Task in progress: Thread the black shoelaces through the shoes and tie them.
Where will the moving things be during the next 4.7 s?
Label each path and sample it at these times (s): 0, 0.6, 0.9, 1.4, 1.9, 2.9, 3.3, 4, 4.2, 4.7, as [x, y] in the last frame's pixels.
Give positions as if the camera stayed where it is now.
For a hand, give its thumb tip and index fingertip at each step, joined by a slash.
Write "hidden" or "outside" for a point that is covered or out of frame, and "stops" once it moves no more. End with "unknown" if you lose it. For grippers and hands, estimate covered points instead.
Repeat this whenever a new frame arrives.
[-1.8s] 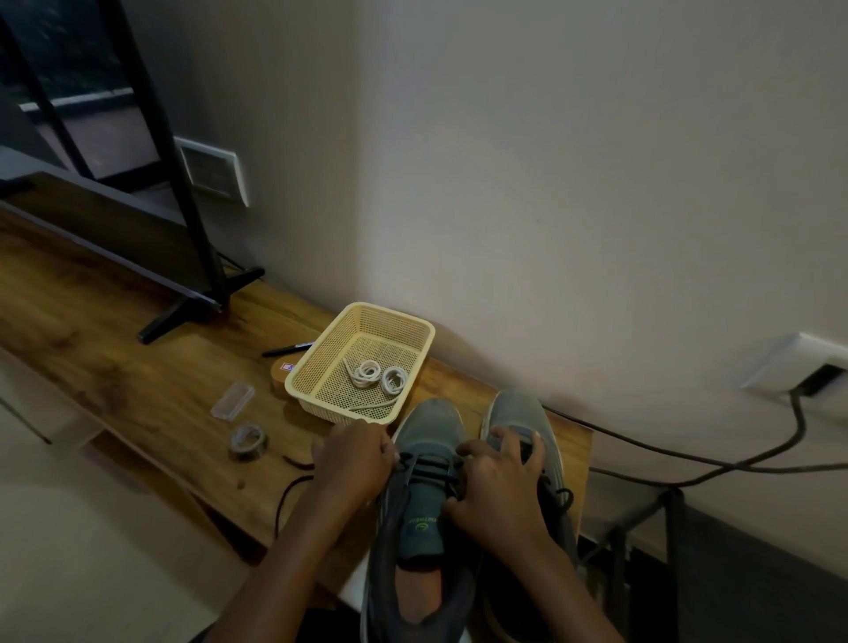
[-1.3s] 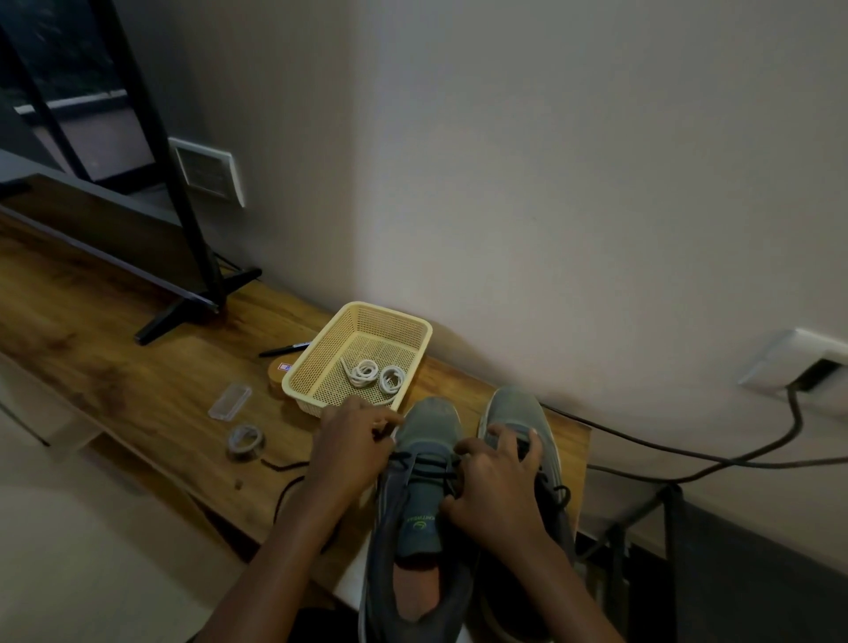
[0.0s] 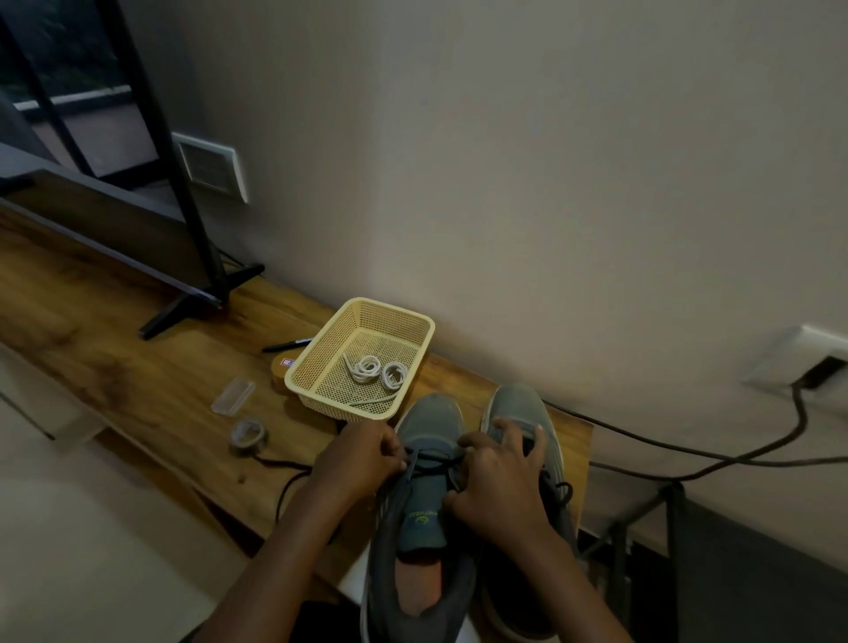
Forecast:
black shoelace: [411, 457] [400, 453] [408, 456] [393, 453] [409, 454] [393, 453] [380, 459] [411, 438] [402, 387] [419, 379]
left hand: [403, 457]/[406, 462] [395, 416]/[407, 401] [401, 449]/[405, 457] [380, 404]/[392, 386] [396, 440]/[397, 451] [375, 456]/[385, 463] [368, 464]/[370, 469] [412, 406]/[415, 420] [385, 351]/[402, 363] [342, 345]/[374, 348]
right hand: [447, 481]/[458, 461] [448, 481]/[459, 471] [446, 482]/[459, 471] [444, 481]/[457, 461] [445, 480]/[457, 457] [419, 454]/[404, 440] [411, 456]/[405, 454] [413, 413]/[405, 414] [433, 418]/[432, 421] [471, 399]/[473, 398]

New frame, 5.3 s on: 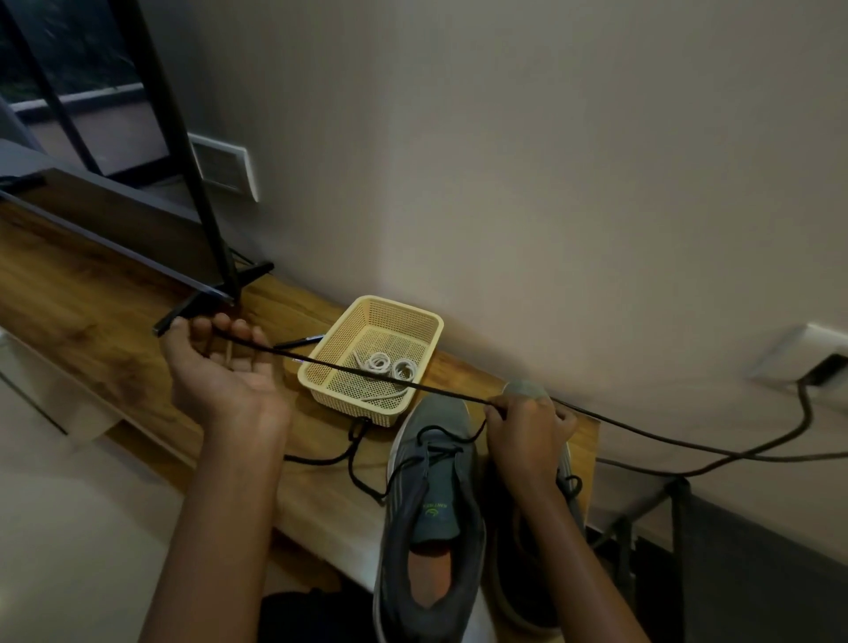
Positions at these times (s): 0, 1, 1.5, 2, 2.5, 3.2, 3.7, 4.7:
black shoelace: [398, 382] [360, 405] [336, 414] [335, 412] [333, 413] [335, 410] [339, 413] [348, 417]
left hand: [190, 318]/[207, 322] [255, 276]/[252, 264] [436, 437]/[430, 437] [443, 445]/[434, 452] [442, 442]/[427, 425] [456, 443]/[457, 437] [438, 469]/[467, 442] [463, 475]/[467, 447]
right hand: [499, 394]/[486, 398] [467, 410]/[446, 374] [462, 463]/[480, 478] [490, 466]/[491, 467] [484, 462]/[485, 476] [477, 442]/[475, 456] [514, 425]/[511, 432] [483, 444]/[477, 435]

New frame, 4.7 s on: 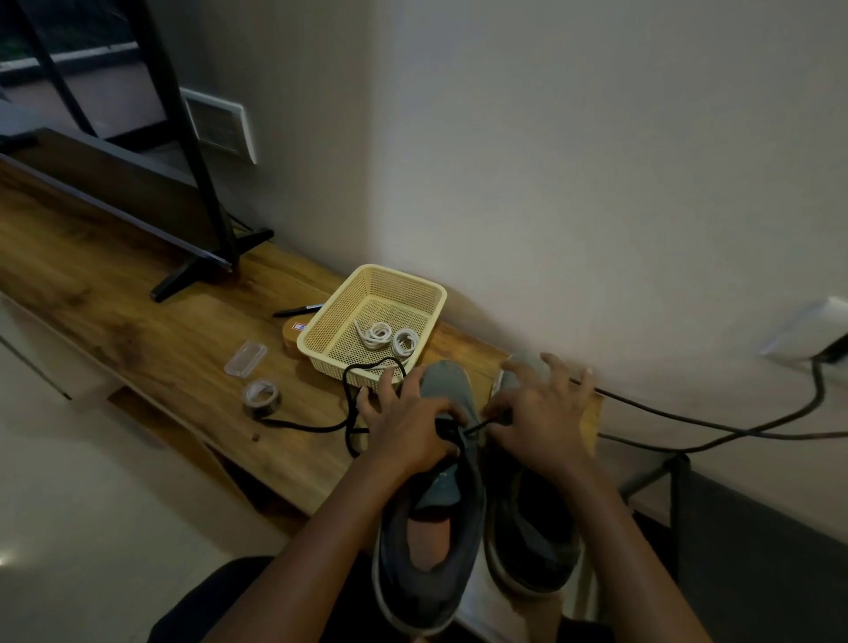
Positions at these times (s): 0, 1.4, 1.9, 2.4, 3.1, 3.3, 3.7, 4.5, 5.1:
black shoelace: [347, 384] [350, 419] [486, 411] [472, 421] [469, 406] [474, 408] [451, 415] [468, 390] [472, 398]
left hand: [464, 445]/[468, 418] [463, 442]/[468, 418] [454, 437]/[467, 415] [423, 419]/[421, 420] [415, 415]/[412, 415] [418, 414]/[414, 416] [416, 415]/[413, 418] [468, 405]/[464, 400] [505, 337]/[504, 334]
right hand: [484, 415]/[479, 406] [486, 410]/[481, 400] [515, 392]/[516, 386] [491, 399]/[488, 400] [491, 386]/[489, 387] [502, 386]/[498, 381] [477, 415]/[472, 413] [478, 359]/[474, 365] [490, 334]/[491, 333]

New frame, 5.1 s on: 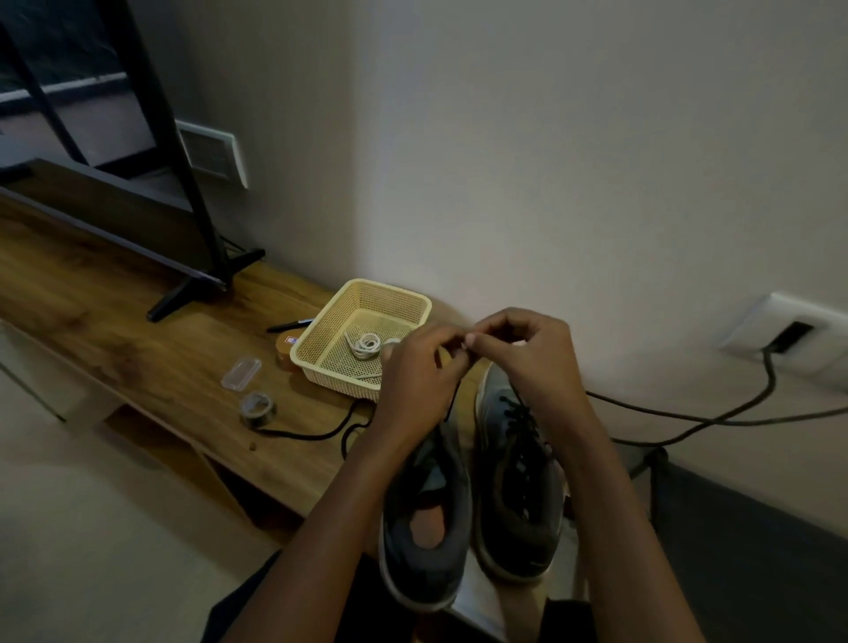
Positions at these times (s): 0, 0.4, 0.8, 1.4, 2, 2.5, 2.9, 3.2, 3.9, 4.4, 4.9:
black shoelace: [452, 395] [559, 346] outside outside [485, 440] [425, 417] [401, 430] [404, 434] [402, 438] [420, 425] [409, 429]
left hand: [479, 338]/[480, 336] [575, 270]/[568, 279] unknown
right hand: [466, 336]/[465, 335] [559, 268]/[565, 263] unknown

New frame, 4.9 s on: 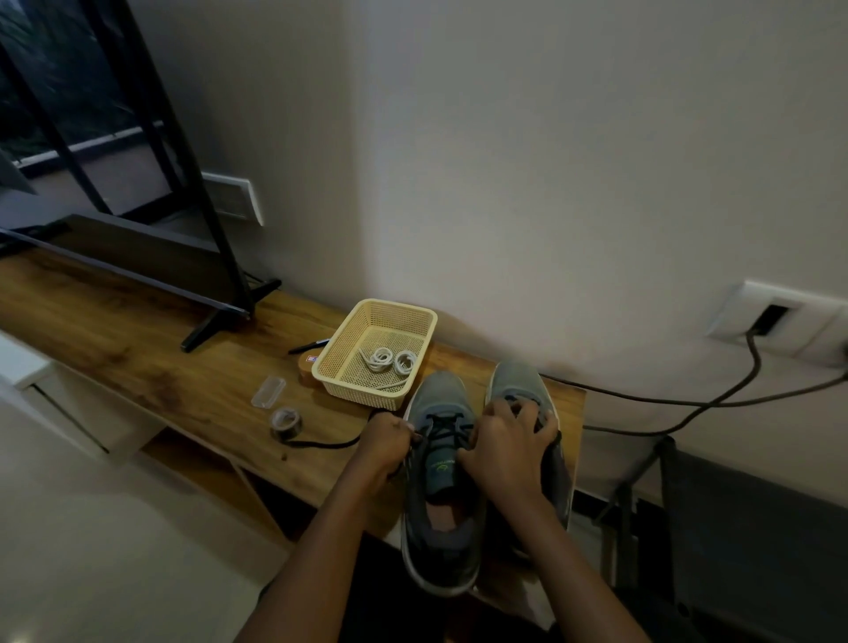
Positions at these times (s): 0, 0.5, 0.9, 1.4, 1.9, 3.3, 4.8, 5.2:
left hand: [404, 423]/[411, 438] [410, 416]/[417, 421] [417, 423]/[419, 427] [415, 424]/[421, 419] [385, 409]/[389, 417] [423, 424]/[428, 424] [420, 428]/[420, 428] [403, 418]/[408, 426]
right hand: [460, 438]/[474, 427] [463, 437]/[476, 428] [465, 438]/[475, 431] [466, 437]/[474, 430] [466, 438]/[477, 429] [461, 440]/[472, 431] [493, 420]/[486, 419] [486, 423]/[481, 421]

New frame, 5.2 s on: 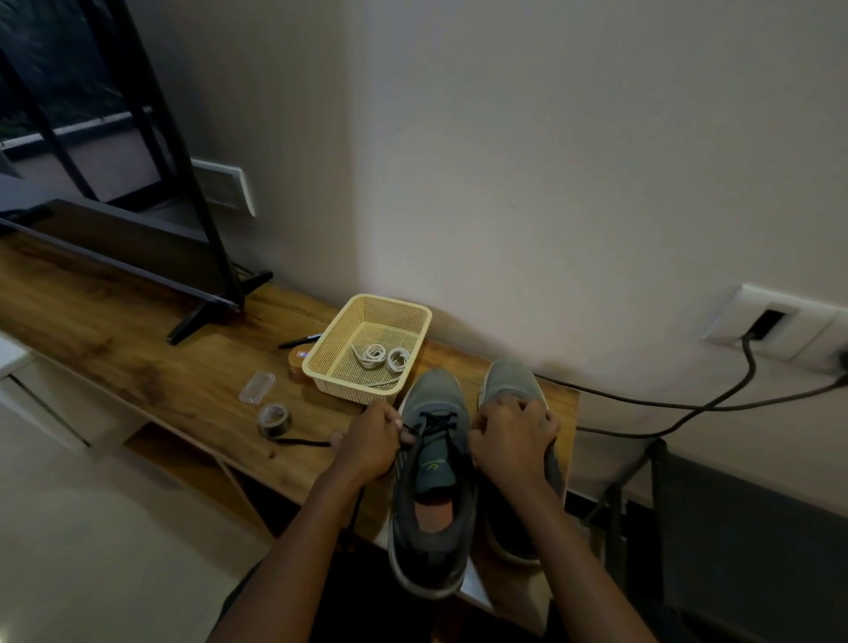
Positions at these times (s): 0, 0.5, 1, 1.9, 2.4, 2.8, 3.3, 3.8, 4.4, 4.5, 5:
black shoelace: [416, 428] [421, 427] [413, 433] [422, 378] [432, 379] [439, 370] [407, 392] [416, 411] [449, 419] stops
left hand: [395, 417]/[400, 425] [412, 425]/[409, 430] [392, 406]/[399, 417] [393, 347]/[421, 352] [389, 350]/[408, 358] [381, 350]/[403, 359] [285, 356]/[295, 363] [395, 382]/[400, 376] [441, 436]/[445, 423] [440, 434]/[443, 420] [433, 438]/[444, 424]
right hand: [480, 423]/[474, 421] [475, 425]/[472, 423] [460, 430]/[464, 435] [442, 398]/[444, 397] [457, 389]/[457, 370] [474, 380]/[474, 377] [493, 391]/[481, 392] [433, 450]/[461, 456] [469, 441]/[465, 447] stops

